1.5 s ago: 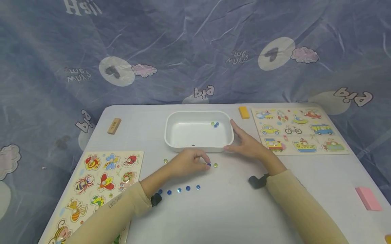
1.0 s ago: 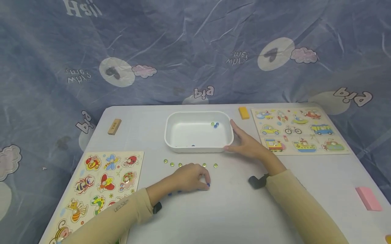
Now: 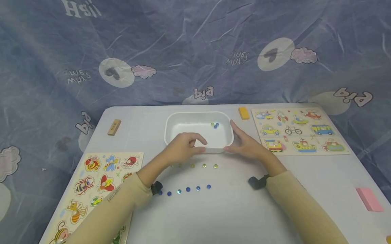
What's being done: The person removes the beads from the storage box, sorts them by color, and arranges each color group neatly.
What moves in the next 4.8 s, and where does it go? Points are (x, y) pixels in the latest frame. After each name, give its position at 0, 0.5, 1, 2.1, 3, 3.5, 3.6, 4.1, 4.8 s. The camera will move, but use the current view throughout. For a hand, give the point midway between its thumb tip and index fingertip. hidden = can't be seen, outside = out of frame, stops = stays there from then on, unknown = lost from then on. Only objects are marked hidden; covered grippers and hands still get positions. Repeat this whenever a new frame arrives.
green glass bead: hidden hidden hidden (214, 131) (189, 140) (167, 166) (166, 170) (164, 176) (162, 178)
left hand: (210, 148) (212, 143) (217, 149) (219, 131) (193, 140) (171, 169) (170, 172) (169, 178) (168, 175)

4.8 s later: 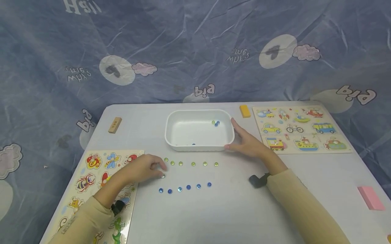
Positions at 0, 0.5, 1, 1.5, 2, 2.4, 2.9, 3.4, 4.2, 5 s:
green glass bead: hidden hidden hidden hidden hidden hidden hidden (192, 132) (173, 154) (172, 173)
left hand: (168, 173) (169, 153) (179, 134) (183, 142) (180, 144) (182, 145) (189, 140) (195, 132) (178, 156) (176, 175)

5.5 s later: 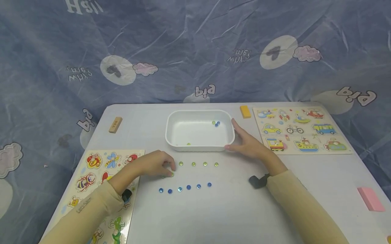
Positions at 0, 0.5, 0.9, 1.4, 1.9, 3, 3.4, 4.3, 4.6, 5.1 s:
green glass bead: (189, 144) (189, 144) (189, 144) (189, 144) hidden hidden (196, 133) (183, 163) (183, 174) (181, 175)
left hand: (177, 174) (181, 147) (184, 138) (189, 142) (191, 144) (199, 143) (200, 134) (187, 166) (186, 175) (185, 176)

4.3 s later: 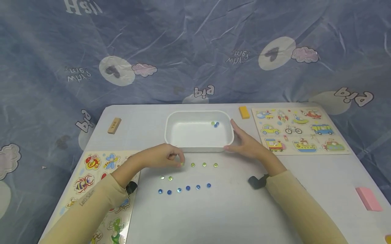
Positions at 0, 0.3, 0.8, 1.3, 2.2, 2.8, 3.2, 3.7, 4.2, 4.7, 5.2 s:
green glass bead: (182, 164) (182, 175) stops
green glass bead: hidden hidden hidden hidden hidden hidden hidden hidden hidden (212, 137) (204, 143)
left hand: (186, 166) (185, 176) (184, 177) (185, 175) (190, 140) (193, 145) (196, 147) (204, 146) (213, 149) (216, 139) (208, 145)

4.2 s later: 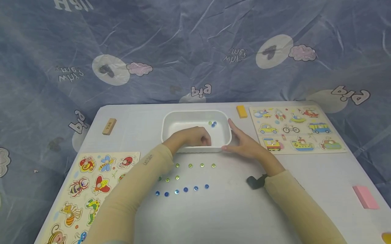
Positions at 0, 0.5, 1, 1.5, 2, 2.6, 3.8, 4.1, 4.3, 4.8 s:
green glass bead: hidden (210, 138) (201, 144) (187, 165) (188, 176) stops
left hand: (211, 149) (214, 139) (206, 146) (192, 167) (193, 178) (194, 177) (210, 144) (215, 146) stops

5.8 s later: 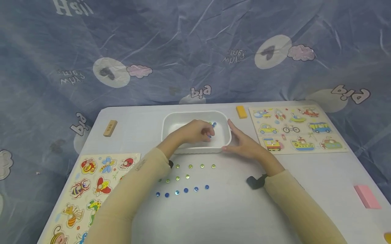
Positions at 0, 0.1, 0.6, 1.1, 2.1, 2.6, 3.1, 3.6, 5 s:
blue glass bead: (210, 136) (210, 138) (212, 145) (220, 179) (219, 185) stops
blue glass bead: (214, 126) (214, 126) (214, 126) (214, 126) (214, 126) (214, 126) (214, 126) (213, 125) (190, 137)
left hand: (215, 138) (214, 138) (217, 147) (226, 181) (226, 166) (217, 141) (224, 144) (218, 128) (194, 140)

